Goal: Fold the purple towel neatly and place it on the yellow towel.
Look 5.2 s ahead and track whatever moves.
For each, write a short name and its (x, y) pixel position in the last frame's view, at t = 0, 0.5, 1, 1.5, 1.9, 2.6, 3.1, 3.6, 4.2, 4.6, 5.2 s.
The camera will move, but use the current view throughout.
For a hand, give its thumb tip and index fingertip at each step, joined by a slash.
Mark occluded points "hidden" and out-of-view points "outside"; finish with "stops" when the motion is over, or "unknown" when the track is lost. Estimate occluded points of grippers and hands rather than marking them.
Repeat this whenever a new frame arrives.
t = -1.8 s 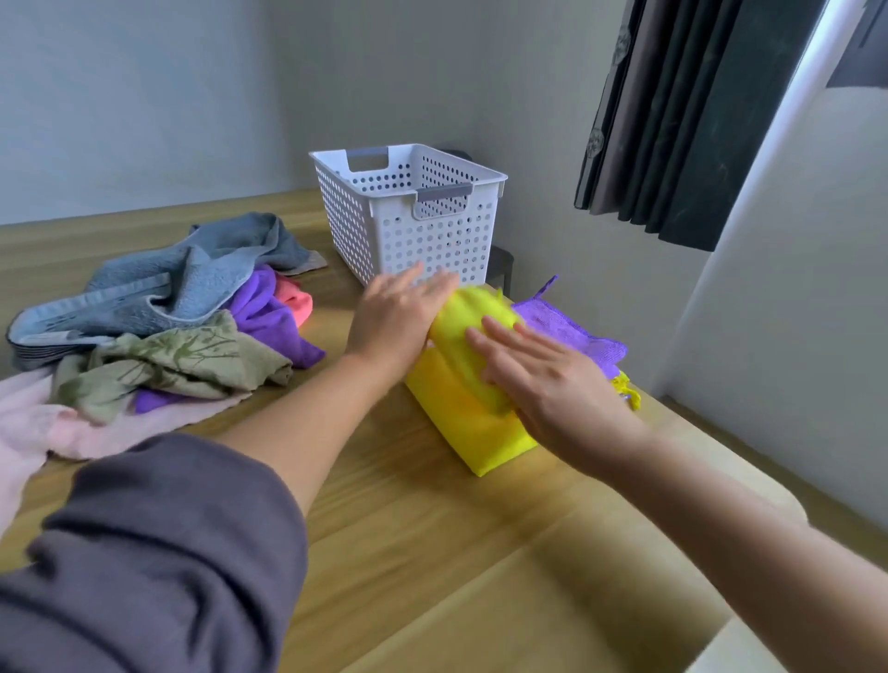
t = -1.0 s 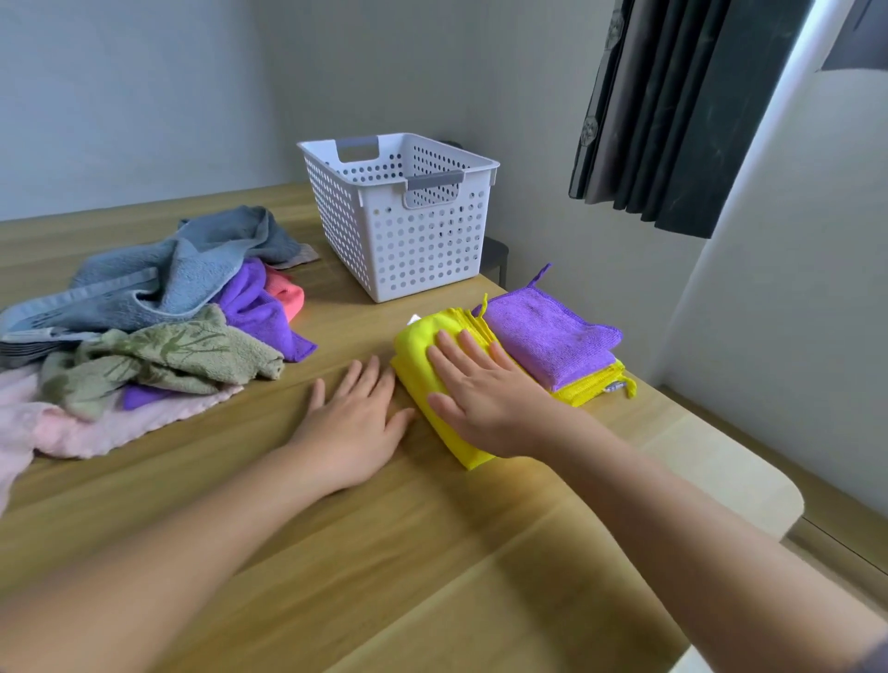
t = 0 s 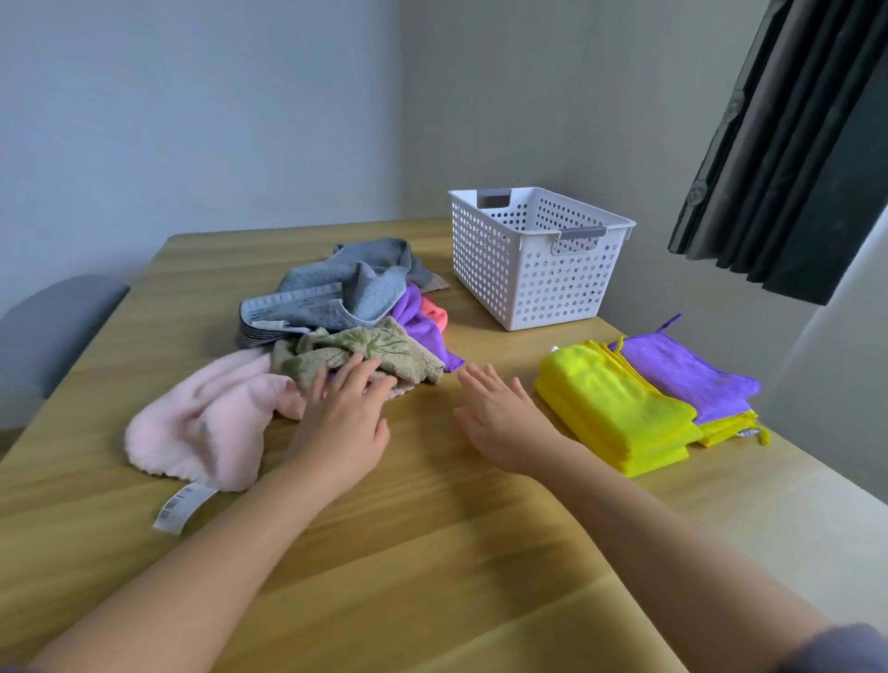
purple towel: (419, 326) (419, 326) (389, 336) (424, 377) (432, 402) (433, 394) (422, 401) (464, 301) (459, 393) (456, 251) (445, 571)
olive green patterned towel: (361, 351) (314, 319) (283, 335) (265, 363) (279, 394) stops
left hand: (374, 431)/(387, 391) (285, 314)/(281, 297) (321, 349)/(323, 329) (337, 391)/(335, 355) (397, 483)/(388, 462) (357, 449)/(361, 437) (347, 437)/(348, 421) (293, 266)/(318, 241) outside outside (165, 567)/(197, 591)
right hand: (456, 407)/(458, 367) (434, 343)/(439, 311) (455, 343)/(453, 346) (513, 377)/(504, 383) (491, 438)/(477, 426) (512, 412)/(533, 365) (524, 413)/(507, 405) (632, 209)/(627, 184) outside outside (763, 506)/(741, 551)

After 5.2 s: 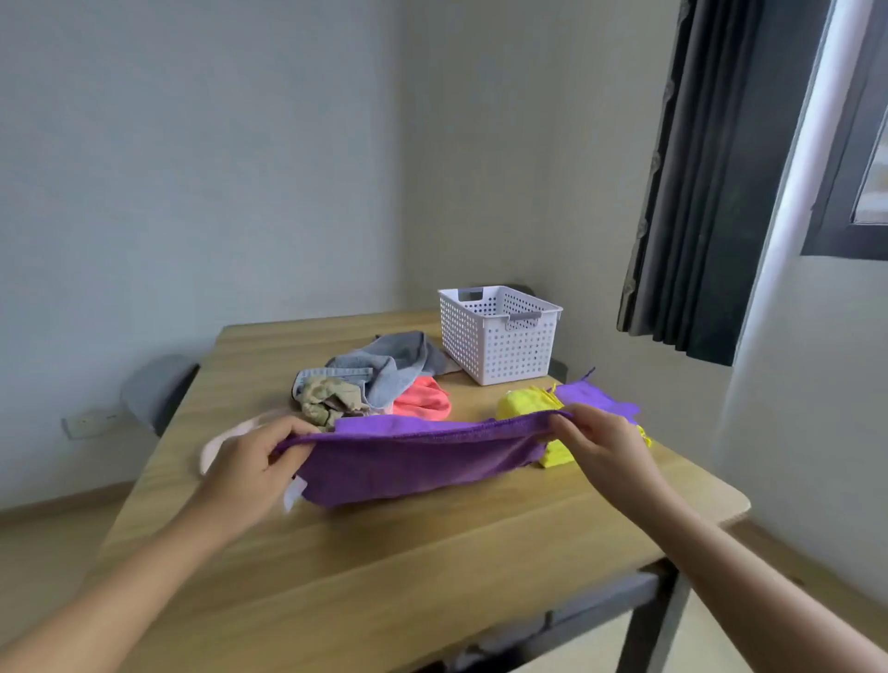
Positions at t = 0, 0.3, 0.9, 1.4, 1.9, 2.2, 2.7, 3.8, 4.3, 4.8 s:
purple towel: (423, 455) (424, 527) (417, 516) (418, 523) (419, 512) (417, 501) (417, 493) (421, 516) stops
left hand: (310, 445)/(327, 448) (324, 500)/(324, 508) (334, 463)/(335, 468) (336, 479)/(337, 475) (337, 478)/(332, 474) (337, 463)/(335, 442) (323, 443)/(328, 438) (398, 486)/(394, 477) (375, 500)/(341, 472) (399, 500)/(380, 460)
right hand: (552, 419)/(548, 442) (553, 449)/(570, 483) (501, 454)/(499, 454) (496, 468)/(494, 464) (501, 449)/(495, 446) (502, 437)/(499, 432) (508, 426)/(505, 427) (438, 478)/(436, 458) (469, 493)/(479, 462) (444, 518)/(442, 478)

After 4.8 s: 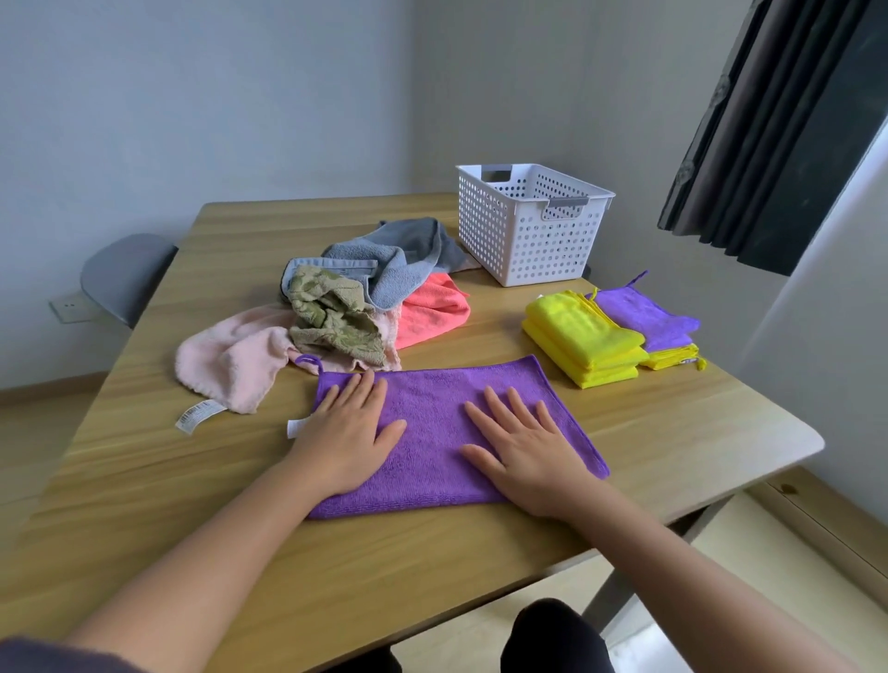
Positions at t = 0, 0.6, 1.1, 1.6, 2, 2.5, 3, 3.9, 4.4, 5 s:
purple towel: (437, 436) (438, 478) (469, 464) (476, 452) (482, 455) (482, 488) (488, 443) (464, 413) (486, 415) (486, 415)
left hand: (412, 419)/(388, 370) (445, 449)/(446, 397) (440, 428)/(415, 405) (460, 401)/(438, 361) (459, 550)/(465, 452) (464, 650)/(484, 512) (430, 409)/(439, 408) (402, 365)/(389, 350) (492, 415)/(485, 373) (486, 410)/(486, 372)
right hand: (469, 450)/(462, 394) (481, 438)/(497, 398) (482, 397)/(487, 348) (488, 403)/(500, 359) (547, 557)/(526, 454) (591, 567)/(540, 516) (550, 405)/(540, 418) (520, 360)/(528, 364) (541, 371)/(540, 388) (563, 390)/(569, 373)

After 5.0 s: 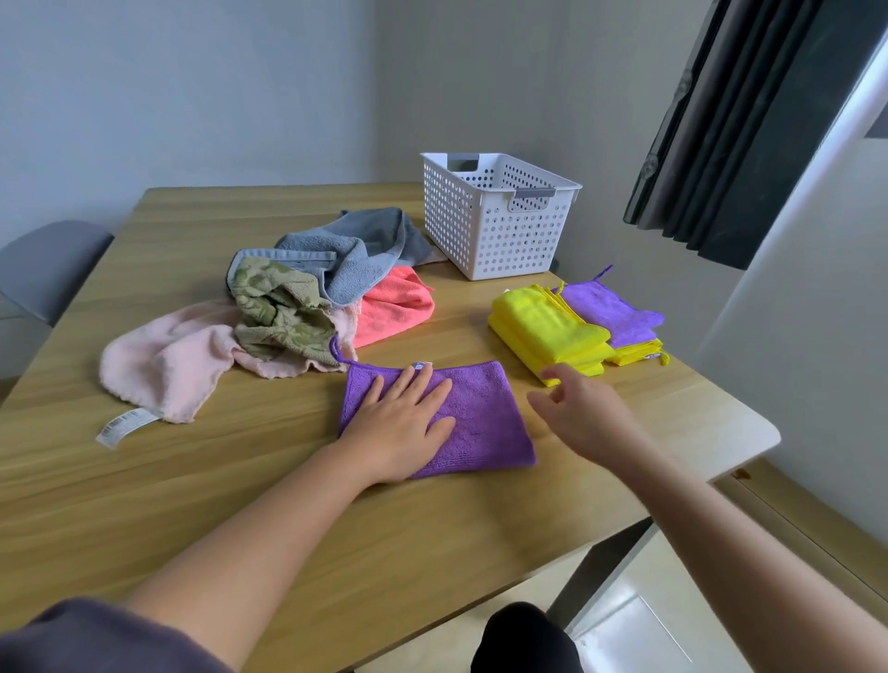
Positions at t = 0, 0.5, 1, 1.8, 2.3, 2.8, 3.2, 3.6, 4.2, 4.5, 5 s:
purple towel: (451, 419) (434, 417) (435, 444) (419, 445) (457, 470) (472, 473) (478, 506) (482, 512) (469, 465) (471, 461) (476, 467)
left hand: (449, 413)/(449, 372) (422, 402)/(406, 359) (421, 433)/(406, 384) (406, 437)/(394, 388) (433, 427)/(428, 391) (459, 499)/(452, 415) (456, 641)/(461, 496) (432, 512)/(431, 511) (420, 403)/(396, 429) (418, 401)/(396, 411) (454, 435)/(440, 406)
right hand: (528, 390)/(535, 371) (439, 406)/(461, 364) (444, 439)/(460, 386) (432, 440)/(426, 392) (483, 446)/(467, 397) (508, 497)/(482, 435) (539, 576)/(497, 520) (545, 501)/(532, 514) (536, 414)/(536, 428) (541, 417)/(540, 424) (523, 422)/(536, 419)

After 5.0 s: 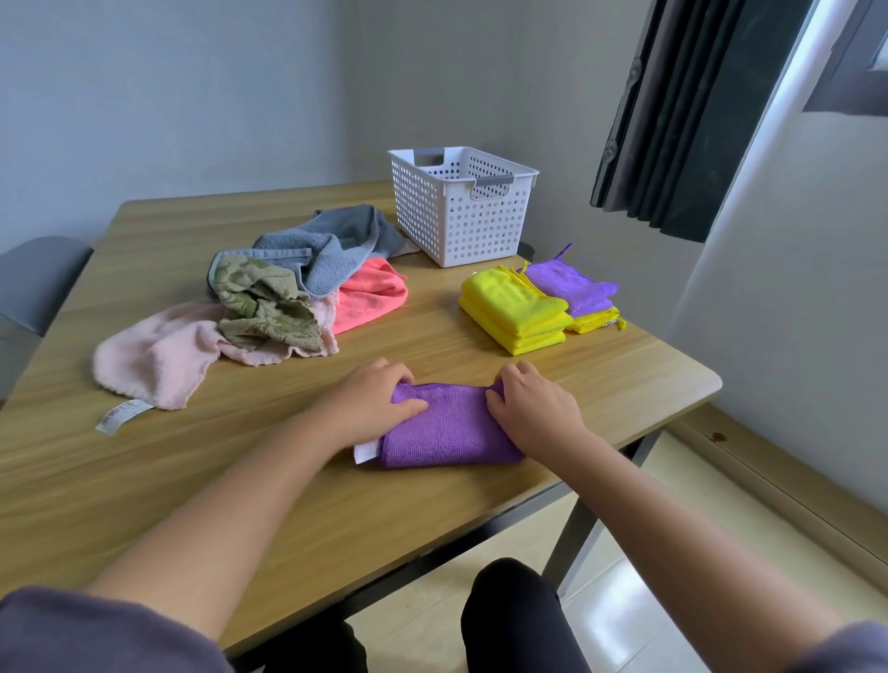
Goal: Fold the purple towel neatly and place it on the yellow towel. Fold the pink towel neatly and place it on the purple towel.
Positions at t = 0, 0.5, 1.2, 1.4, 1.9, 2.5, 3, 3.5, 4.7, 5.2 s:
purple towel: (447, 426) (435, 414) (436, 365) (440, 352) (440, 329) (436, 321) (457, 330) stops
coral pink towel: (369, 293) (369, 293) (369, 293) (369, 293) (369, 293) (369, 293) (369, 293) (342, 292) (339, 346) (340, 345)
olive green patterned towel: (265, 303) (265, 303) (265, 303) (265, 303) (265, 303) (265, 303) (248, 287) (214, 265) (176, 268) (176, 268)
pale pink fluffy towel: (164, 351) (164, 351) (164, 351) (164, 351) (164, 351) (164, 351) (163, 350) (161, 343) (135, 350) (135, 350)
left hand: (426, 400)/(413, 378) (412, 372)/(430, 362) (367, 353)/(369, 336) (370, 359)/(374, 334) (375, 361)/(375, 332) (367, 364)/(370, 341) (273, 321)/(272, 313) (203, 301)/(198, 278) (315, 339)/(316, 351) (283, 354)/(294, 320)
right hand: (488, 384)/(501, 383) (469, 401)/(478, 400) (414, 389)/(402, 355) (420, 366)/(411, 335) (419, 338)/(415, 313) (414, 332)/(411, 306) (363, 327)/(355, 295) (338, 310)/(340, 312) (345, 359)/(371, 318) (382, 329)/(375, 333)

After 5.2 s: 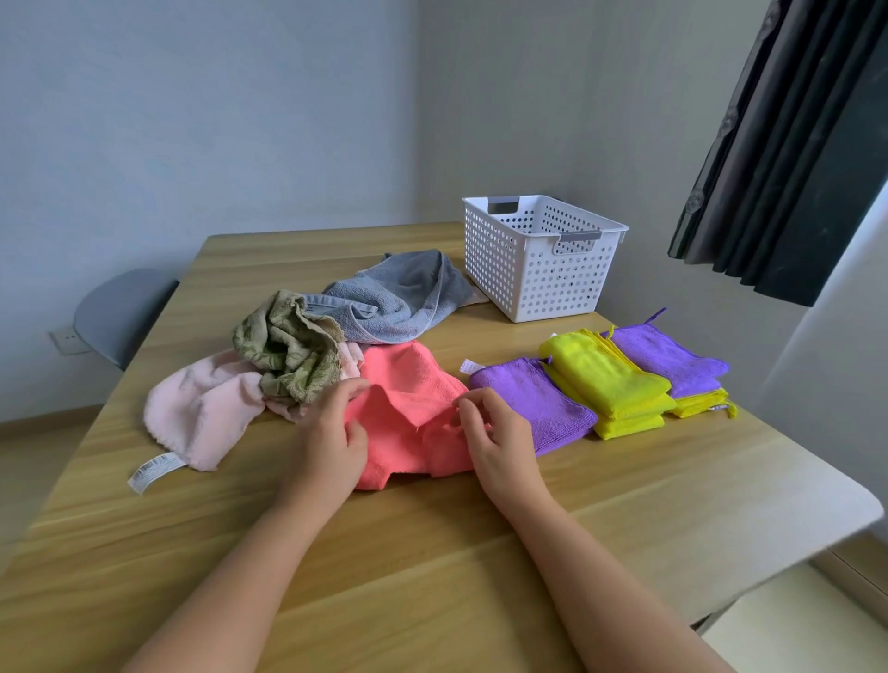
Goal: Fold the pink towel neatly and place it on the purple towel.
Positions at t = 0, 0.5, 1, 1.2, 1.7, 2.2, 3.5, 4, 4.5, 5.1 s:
coral pink towel: (409, 413) (405, 411) (412, 414) (414, 358) (421, 286) (354, 342) (398, 226) (416, 612) (399, 626) (397, 618)
left hand: (351, 422)/(366, 386) (396, 438)/(410, 386) (403, 367)/(416, 335) (384, 270)/(407, 269) outside outside/(412, 52) (109, 9)/(108, 40) (189, 507)/(204, 527) (239, 537)/(246, 529) (271, 501)/(252, 518)
right hand: (461, 405)/(453, 409) (444, 441)/(452, 441) (452, 385)/(442, 382) (461, 307)/(446, 299) (510, 59)/(501, 74) outside (646, 81)/(632, 95) (596, 433)/(591, 460) (505, 475)/(510, 482) (518, 474)/(516, 478)

